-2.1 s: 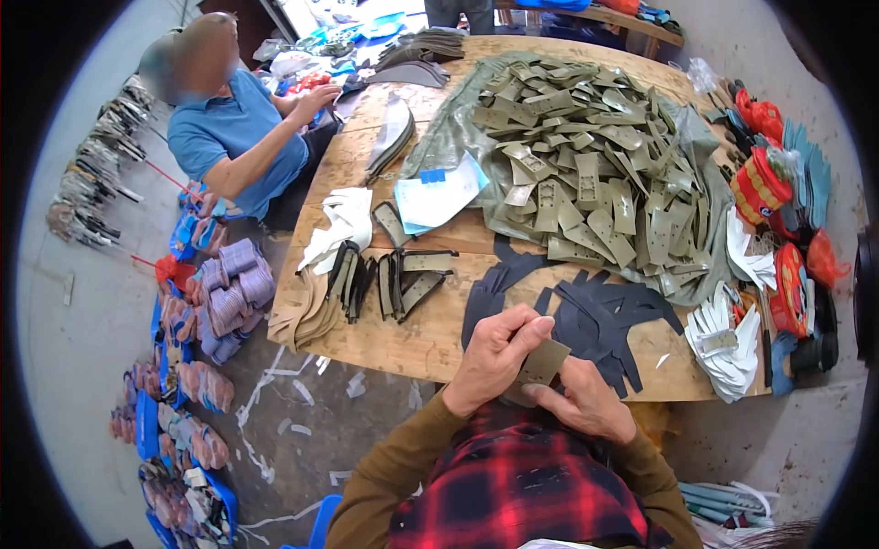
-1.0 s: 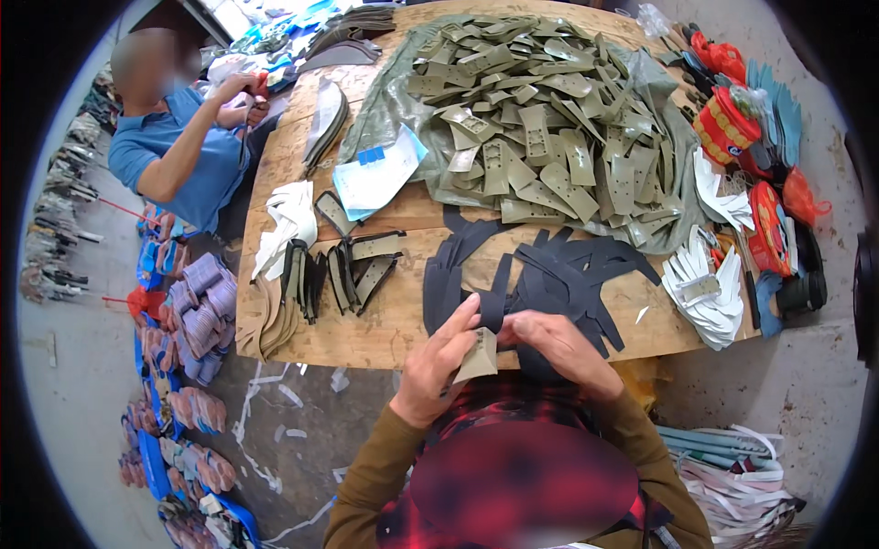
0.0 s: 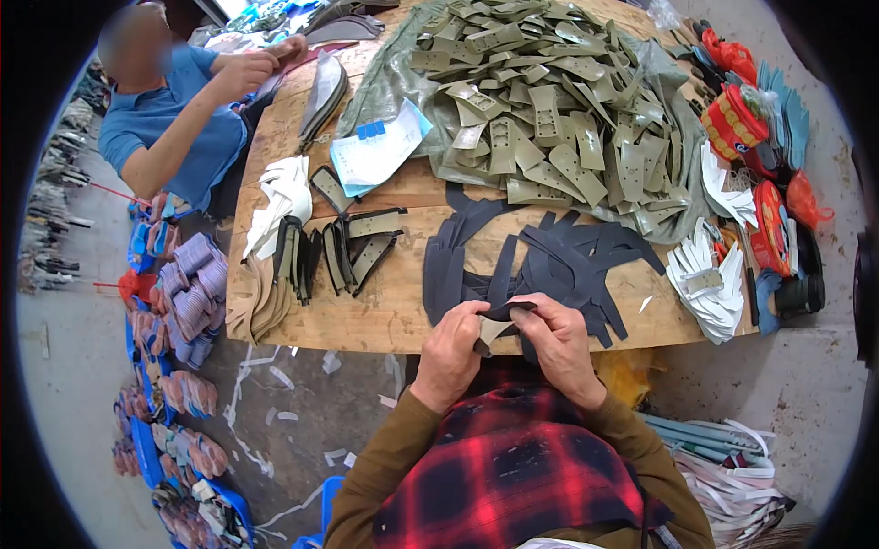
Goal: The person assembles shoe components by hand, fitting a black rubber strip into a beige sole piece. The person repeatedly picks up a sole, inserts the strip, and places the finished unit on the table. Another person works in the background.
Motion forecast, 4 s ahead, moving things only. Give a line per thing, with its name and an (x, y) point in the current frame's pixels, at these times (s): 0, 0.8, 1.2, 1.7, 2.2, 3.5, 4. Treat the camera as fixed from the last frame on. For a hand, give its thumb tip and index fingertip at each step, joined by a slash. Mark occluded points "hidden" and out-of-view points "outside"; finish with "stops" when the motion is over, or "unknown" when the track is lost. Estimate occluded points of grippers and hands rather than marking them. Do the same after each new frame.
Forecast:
olive-beige sole piece: (492, 329) (506, 322) (512, 326) (510, 361) (503, 329) (524, 359) (521, 329)
black rubber strip: (505, 310) (530, 319) (497, 307) (497, 296) (496, 287) (520, 339) (522, 309)
left hand: (478, 336)/(478, 321) (489, 334)/(492, 321) (528, 337)/(531, 318) (523, 314)/(507, 325) (472, 281)/(487, 305) (518, 362)/(521, 347) (525, 340)/(522, 320)
right hand: (519, 313)/(507, 309) (541, 300)/(529, 300) (542, 307)/(531, 320) (531, 299)/(532, 324) (521, 328)/(530, 339) (540, 317)/(536, 323) (551, 287)/(525, 287)

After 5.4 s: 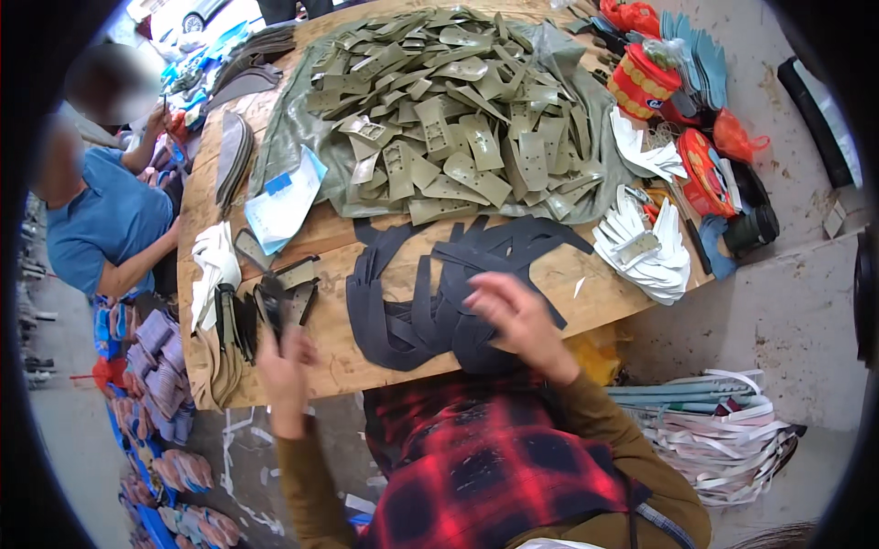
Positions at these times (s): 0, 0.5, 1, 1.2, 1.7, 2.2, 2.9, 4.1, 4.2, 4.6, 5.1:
olive-beige sole piece: (273, 307) (243, 239) stops
black rubber strip: hidden hidden hidden hidden (436, 358) (438, 342) (442, 348) (473, 335) (481, 319) (415, 313) (397, 329)
left hand: (291, 321)/(293, 312) (462, 365)/(447, 346) (464, 353)/(445, 342) (458, 349)/(448, 349) (415, 349)/(409, 346) (416, 326)/(403, 310) (430, 366)/(423, 351) (449, 338)/(460, 326) (442, 319)/(470, 312) (388, 300)/(416, 290) (373, 322)/(390, 303)
right hand: (480, 306)/(476, 283) (504, 271)/(511, 251) (511, 264)/(506, 257) (520, 261)/(514, 251) (501, 290)/(496, 286) (472, 325)/(471, 317) (454, 336)/(455, 323) (477, 314)/(480, 310) (472, 317)/(472, 311) (500, 199)/(507, 188) (506, 183)/(513, 179)

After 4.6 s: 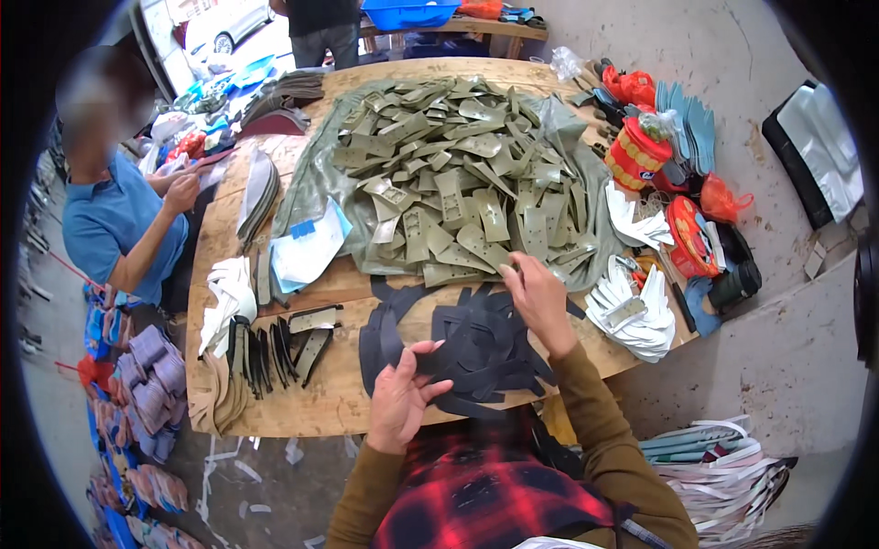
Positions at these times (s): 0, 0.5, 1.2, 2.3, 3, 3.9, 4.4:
black rubber strip: (429, 365) (412, 377) (411, 374) (416, 368) (417, 367) (418, 406) (414, 403)
olive-beige sole piece: (485, 248) (494, 249) (480, 449) (455, 372) (457, 375) (443, 408) (428, 401)
left hand: (406, 351)/(430, 345) (390, 369)/(407, 354) (385, 368)/(408, 347) (412, 375)/(436, 356) (414, 376)/(438, 357) (419, 412)/(421, 394) (415, 407)/(421, 387)
right hand: (509, 269)/(515, 260) (515, 255)/(521, 252) (494, 457)/(477, 444) (462, 383)/(465, 360) (463, 384)/(464, 362) (457, 418)/(452, 403) (454, 405)/(447, 386)

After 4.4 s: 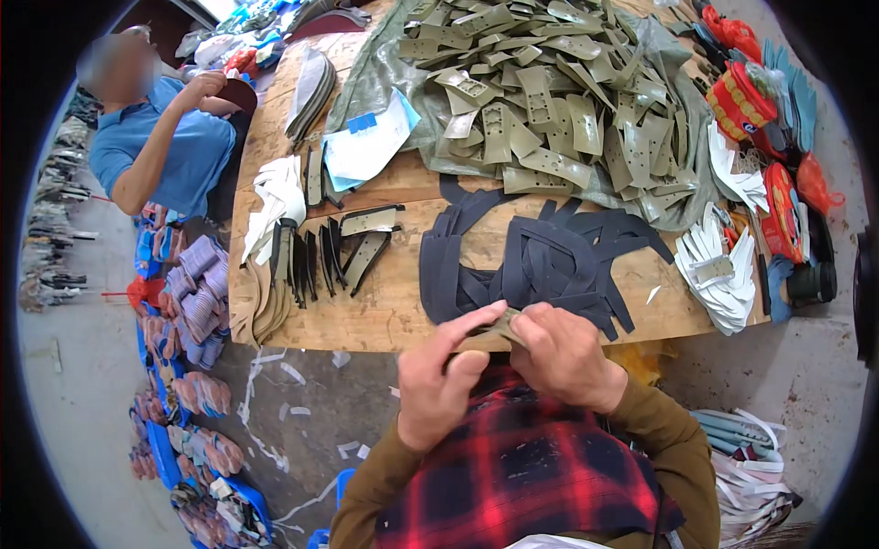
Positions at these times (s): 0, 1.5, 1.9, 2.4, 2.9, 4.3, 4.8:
black rubber strip: (474, 334) (454, 287) (453, 311) (418, 350) (307, 364) (456, 326) (485, 321)
olive-beige sole piece: (492, 334) (442, 332) (438, 379) (404, 382) (326, 394) (446, 390) (472, 376)
left hand: (476, 341)/(486, 316) (461, 333)/(445, 285) (465, 385)/(435, 358) (404, 395)/(393, 377) (334, 401)/(316, 400) (462, 379)/(438, 364) (466, 354)/(454, 353)
right hand: (520, 340)/(517, 318) (520, 335)/(519, 256) (460, 326)/(447, 320) (445, 328)/(450, 335) (442, 386)/(445, 383) (471, 326)/(464, 331) (482, 326)/(474, 314)

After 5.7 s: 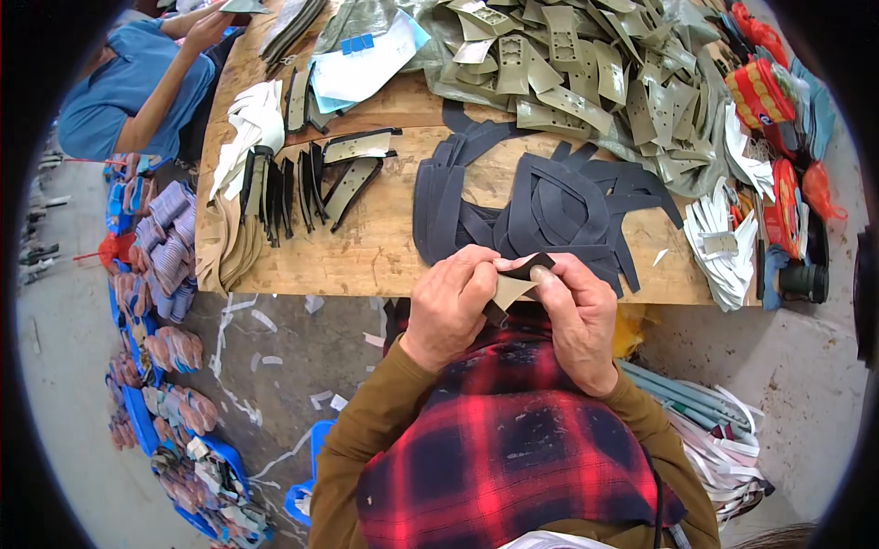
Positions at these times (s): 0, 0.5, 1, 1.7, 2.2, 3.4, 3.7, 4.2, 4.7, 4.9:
black rubber strip: (526, 266) (541, 285) (499, 256) (491, 219) hidden (547, 237) (540, 201) (544, 220) (533, 241) (527, 234)
olive-beige sole piece: (510, 290) (519, 274) (518, 271) (492, 270) (548, 324) (551, 260) (534, 238) (528, 261) (521, 278) (513, 296)
left hand: (492, 283)/(492, 264) (500, 272)/(500, 248) (532, 274)/(530, 262) (451, 202)/(471, 231) (516, 334)/(510, 308) (548, 274)/(547, 284) (514, 259)/(527, 266) (515, 276)/(515, 278) (484, 252)/(546, 289) (516, 276)/(539, 304)
right hand: (541, 272)/(519, 263) (636, 253)/(594, 242) (549, 248)/(539, 257) (505, 269)/(520, 278) (533, 314)/(533, 311) (575, 200)/(552, 213) (531, 244)/(548, 182) (556, 226)/(505, 214) (557, 213)/(542, 228) (518, 242)/(520, 236)

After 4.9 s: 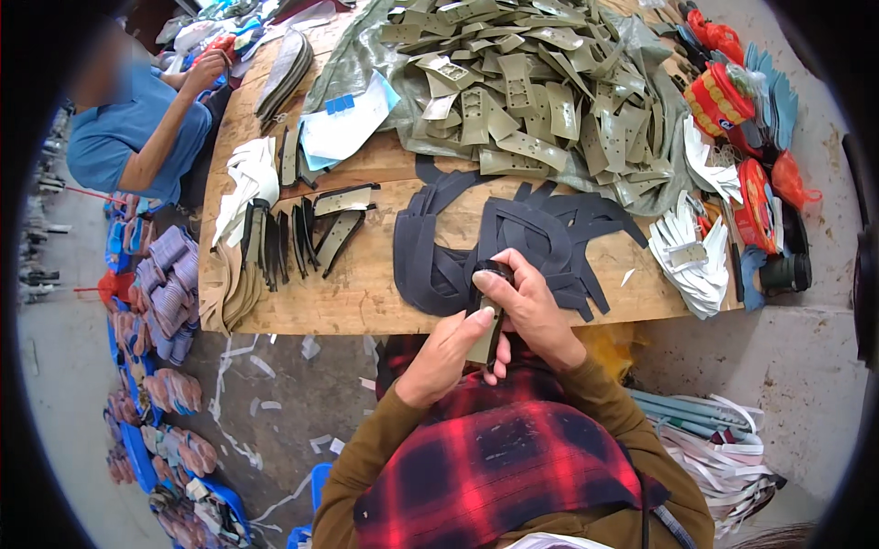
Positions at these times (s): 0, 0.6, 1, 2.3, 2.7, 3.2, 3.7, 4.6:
black rubber strip: (490, 269) (481, 272) (339, 224) hidden hidden hidden hidden hidden
olive-beige sole piece: (485, 327) (478, 319) (335, 241) (291, 183) hidden hidden hidden hidden
black rubber strip: hidden hidden hidden (484, 269) (376, 240) (370, 266) (425, 278) (534, 291)
olive-beige sole piece: hidden hidden hidden hidden hidden hidden (643, 275) (660, 345)
left hand: (482, 307)/(508, 331) (456, 304)/(502, 320) (362, 263)/(360, 251) (497, 289)/(500, 297) (394, 257)/(417, 252) (365, 265)/(376, 246) (383, 270)/(415, 244) (514, 273)/(542, 263)
right hand: (482, 277)/(485, 272) (487, 304)/(483, 270) (521, 280)/(515, 263) (508, 303)/(515, 284) (563, 162)/(563, 174) (590, 151)/(594, 149) (662, 277)/(665, 267) (651, 348)/(665, 342)

